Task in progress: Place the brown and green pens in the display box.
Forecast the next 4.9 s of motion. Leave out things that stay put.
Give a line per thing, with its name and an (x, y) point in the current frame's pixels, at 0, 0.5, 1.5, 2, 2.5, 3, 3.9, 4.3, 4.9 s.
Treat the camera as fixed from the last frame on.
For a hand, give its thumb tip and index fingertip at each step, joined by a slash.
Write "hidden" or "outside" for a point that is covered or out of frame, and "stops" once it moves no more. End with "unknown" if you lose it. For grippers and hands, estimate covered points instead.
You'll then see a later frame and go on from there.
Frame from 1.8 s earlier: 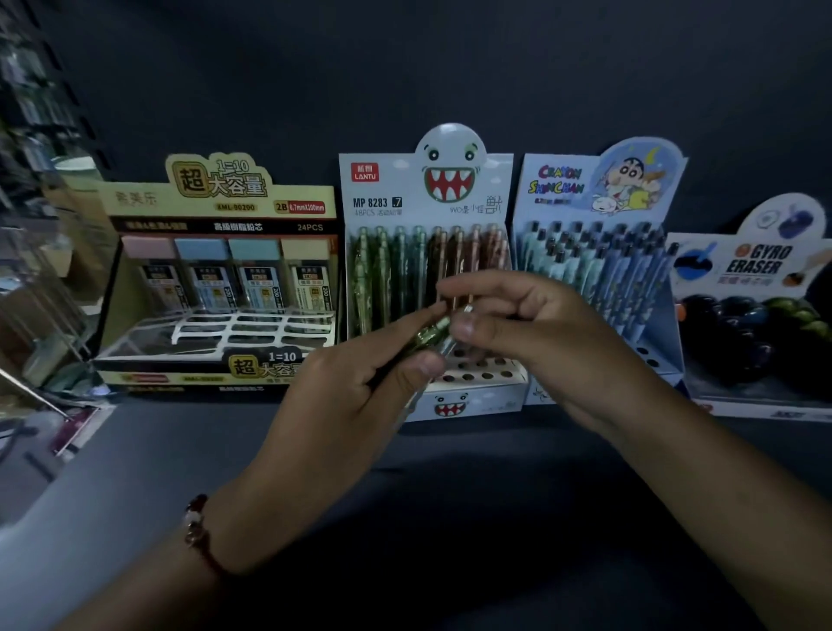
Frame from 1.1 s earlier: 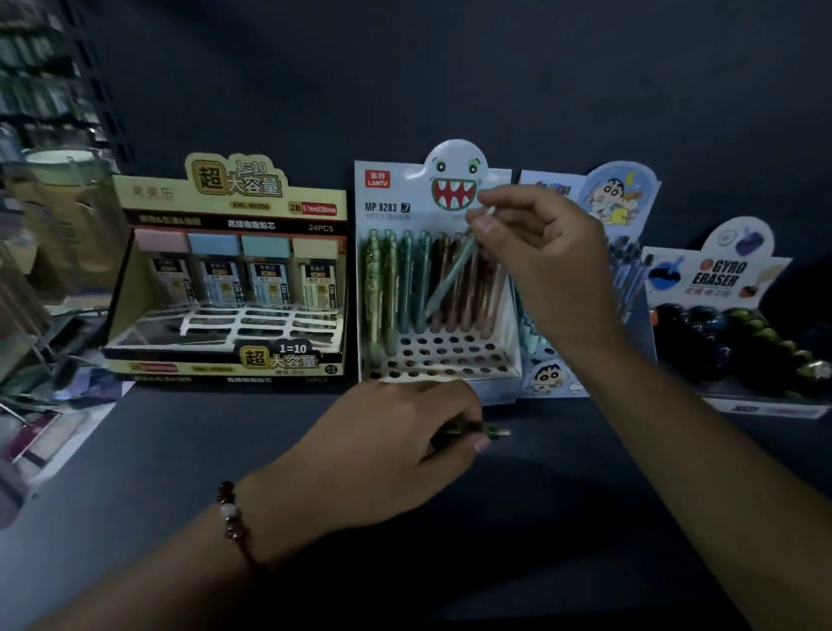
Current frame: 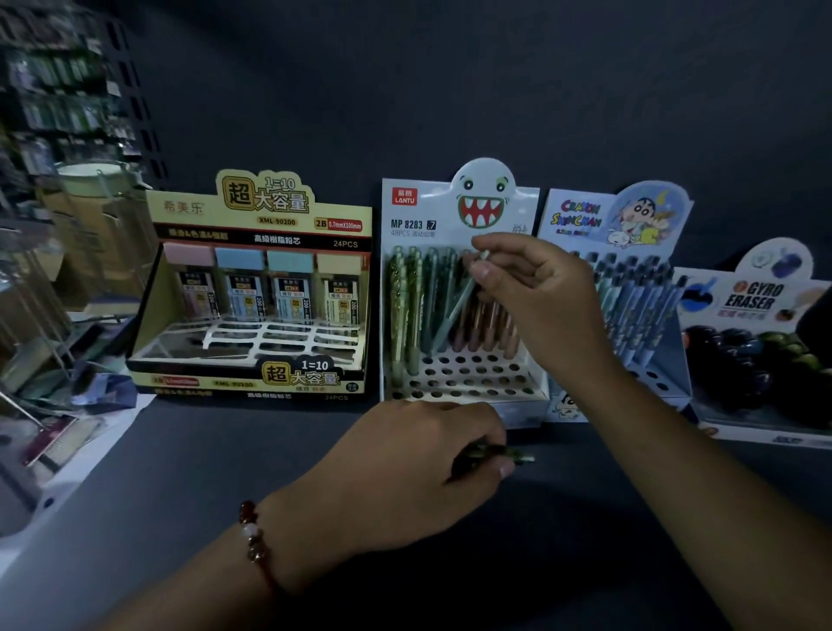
teal pen: (458, 306) (449, 312) (434, 311) (452, 303) (452, 303) (452, 303) hidden hidden hidden
olive green pen: (485, 451) (484, 450) (485, 450) (451, 392) (482, 329) (485, 301) (418, 335) (418, 335) hidden
left hand: (518, 458)/(503, 447) (517, 458)/(502, 448) (518, 455)/(502, 447) (476, 397)/(480, 384) (461, 366)/(473, 349) (523, 513)/(532, 441) (545, 529)/(568, 460) outside unknown
right hand: (476, 267)/(474, 243) (466, 265)/(465, 239) (438, 288)/(438, 258) (497, 285)/(479, 278) (502, 305)/(495, 289) (520, 254)/(519, 228) (443, 318)/(435, 281) outside unknown

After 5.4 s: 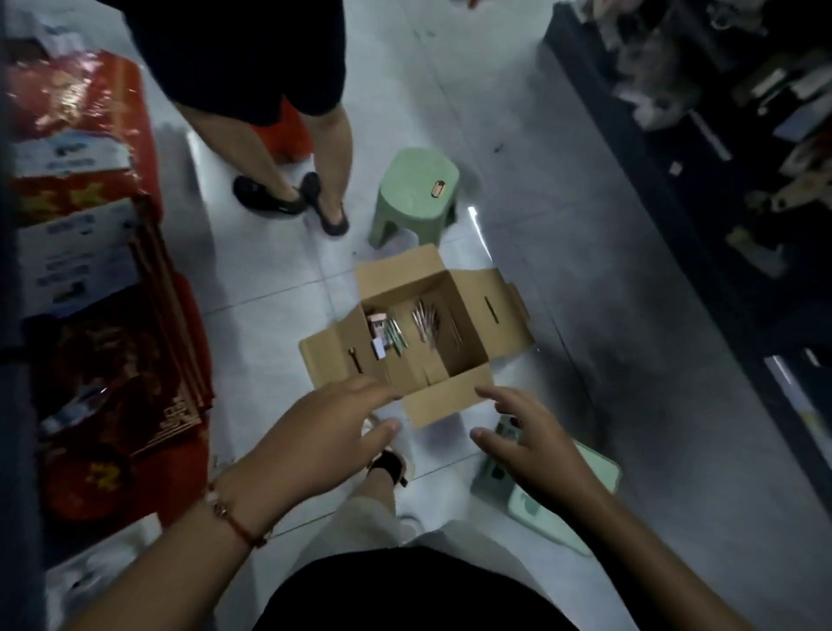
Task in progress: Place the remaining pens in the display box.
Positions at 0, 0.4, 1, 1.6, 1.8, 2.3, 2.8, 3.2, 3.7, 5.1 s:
pinkish-brown pen: hidden hidden hidden (438, 338) (441, 329) (415, 168) outside hidden hidden hidden
pinkish-brown pen: hidden hidden (420, 317) (411, 323) (403, 330) (354, 167) outside hidden hidden hidden
pinkish-brown pen: hidden hidden (423, 313) (409, 322) (404, 329) (368, 169) outside hidden hidden hidden
left hand: (401, 421)/(409, 391) (421, 307)/(422, 306) (428, 320)/(419, 331) (417, 329)/(421, 335) (412, 337)/(415, 338) (368, 160)/(383, 167) outside unknown
right hand: (472, 429)/(473, 385) (463, 322)/(464, 316) (433, 336)/(434, 343) (434, 341)/(435, 341) (439, 338)/(437, 341) (421, 178)/(406, 177) outside unknown

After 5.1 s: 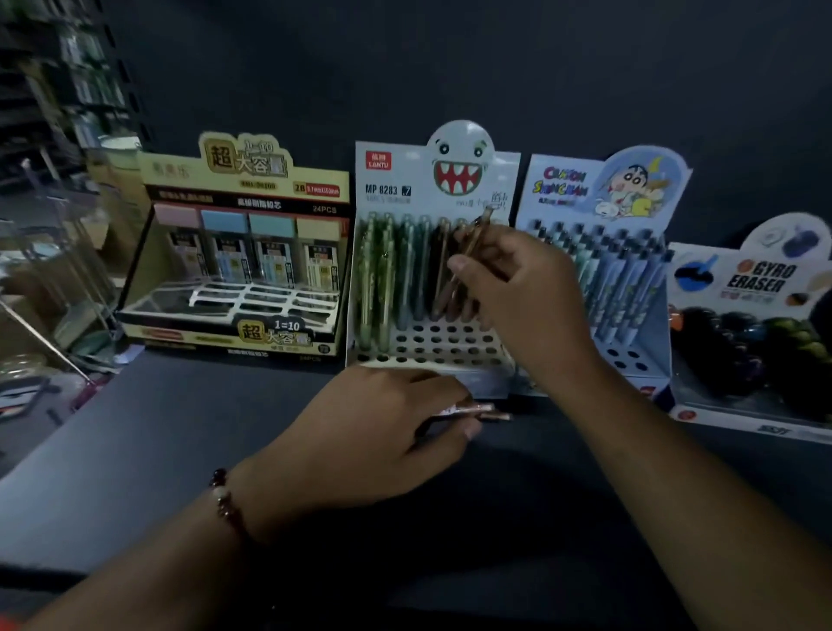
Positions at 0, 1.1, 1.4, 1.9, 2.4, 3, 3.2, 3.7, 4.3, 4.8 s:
pinkish-brown pen: (459, 267) (479, 280) (479, 280) hidden hidden hidden hidden hidden hidden hidden
pinkish-brown pen: (458, 410) (439, 379) (432, 369) (517, 316) (537, 257) (466, 290) (465, 285) (458, 288) (464, 293) (464, 293)
pinkish-brown pen: (471, 416) (456, 383) (435, 378) (417, 361) (439, 385) (441, 390) (438, 386) (436, 387) (459, 410) (491, 389)
left hand: (476, 416)/(457, 415) (466, 384)/(459, 392) (459, 381)/(475, 379) (449, 363)/(457, 375) (464, 388)/(469, 381) (466, 392)/(468, 383) (464, 389)/(468, 383) (466, 389)/(471, 383) (490, 425)/(501, 400) (483, 418)/(493, 375)
right hand: (460, 255)/(457, 254) (494, 271)/(490, 244) (465, 358)/(461, 346) (590, 290)/(580, 277) (593, 222)/(586, 194) (482, 257)/(475, 223) (480, 255)/(476, 220) (465, 259)/(467, 226) (486, 398)/(482, 392) (560, 351)/(552, 342)

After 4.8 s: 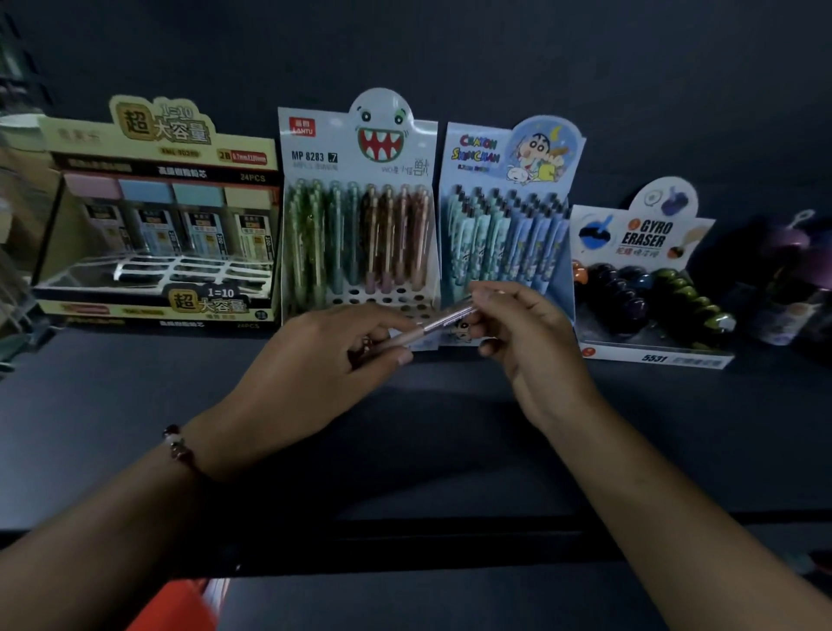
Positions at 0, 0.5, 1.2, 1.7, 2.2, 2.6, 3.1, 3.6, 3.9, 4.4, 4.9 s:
pinkish-brown pen: (416, 333) (453, 232) (408, 240) (413, 245) (412, 246) (406, 243) (405, 244) hidden hidden hidden hidden
left hand: (407, 356)/(416, 319) (411, 384)/(425, 329) (413, 388)/(427, 336) (411, 387)/(428, 334) (406, 378)/(427, 330) (406, 376)/(424, 334) (417, 380)/(433, 327) outside unknown
right hand: (475, 297)/(467, 289) (492, 204)/(484, 188) (418, 192)/(414, 186) (418, 202)/(418, 194) (407, 220)/(427, 216) (402, 215)/(424, 220) (419, 251)/(416, 194) outside unknown

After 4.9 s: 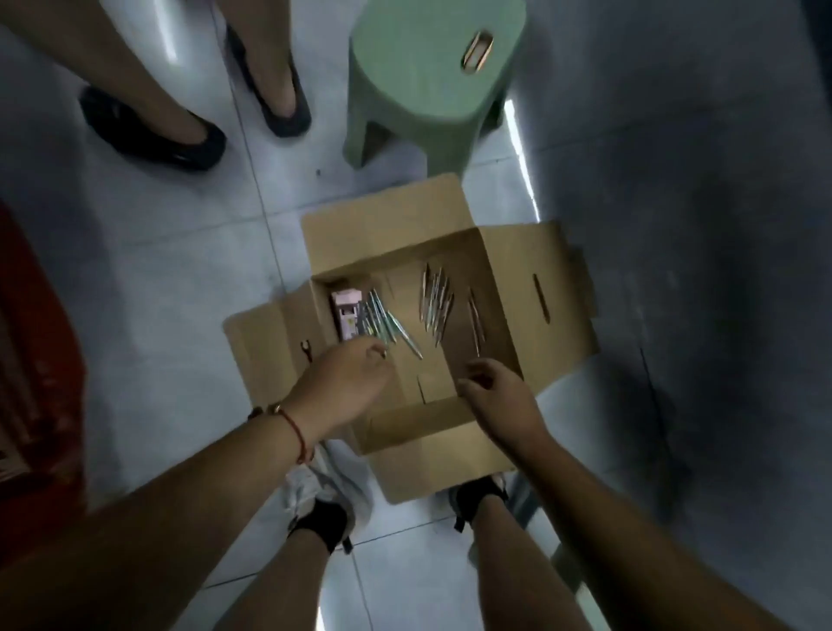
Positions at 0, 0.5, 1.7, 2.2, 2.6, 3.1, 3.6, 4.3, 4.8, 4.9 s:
pinkish-brown pen: hidden (434, 339) (414, 309) hidden hidden hidden hidden hidden hidden hidden
left hand: (389, 357)/(392, 350) (401, 331)/(381, 340) (380, 358)/(395, 386) unknown
right hand: (457, 379)/(461, 362) (436, 324)/(442, 333) (420, 320)/(407, 361) unknown

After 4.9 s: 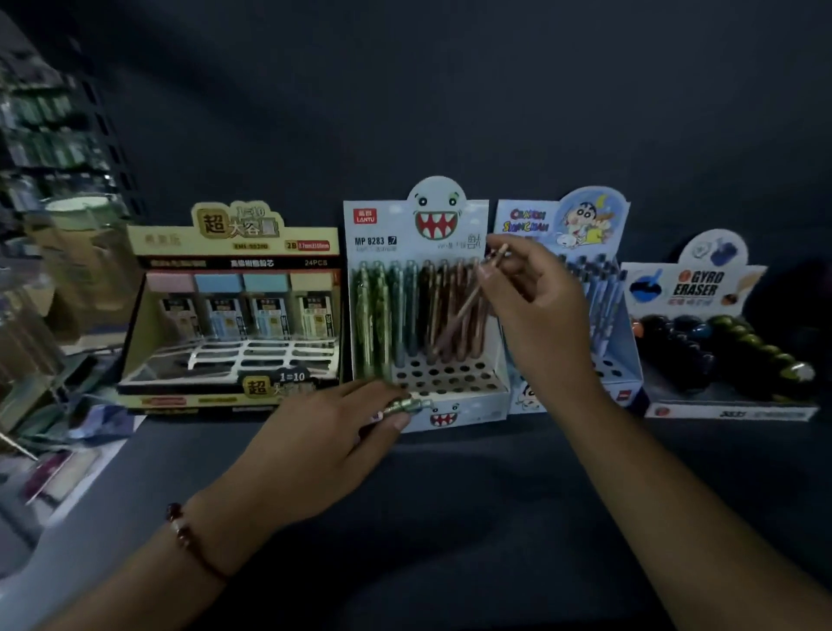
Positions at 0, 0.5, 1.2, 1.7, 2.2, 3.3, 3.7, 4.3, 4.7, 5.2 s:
pinkish-brown pen: (467, 303) (470, 311) (454, 320) (432, 327) stops
teal pen: (403, 407) (413, 415) (414, 415) (417, 421) (416, 412) (438, 335) (464, 284) (426, 310) (419, 310) (415, 311)
olive green pen: (390, 411) (398, 416) (398, 416) (404, 425) (399, 413) (363, 372) (385, 399) (404, 433) stops
left hand: (407, 407)/(413, 392) (409, 418)/(424, 395) (412, 421)/(426, 399) (424, 423)/(436, 409) (417, 416)/(425, 395) (384, 376)/(393, 367) (399, 406)/(405, 400) (418, 439)/(430, 414) stops
right hand: (485, 262)/(486, 237) (490, 277)/(492, 243) (469, 297)/(474, 266) (430, 309)/(433, 289) (450, 305)/(451, 292) (493, 288)/(479, 287) (502, 237)/(480, 220) (443, 268)/(424, 244) (438, 269)/(420, 245) (425, 269)/(404, 246)

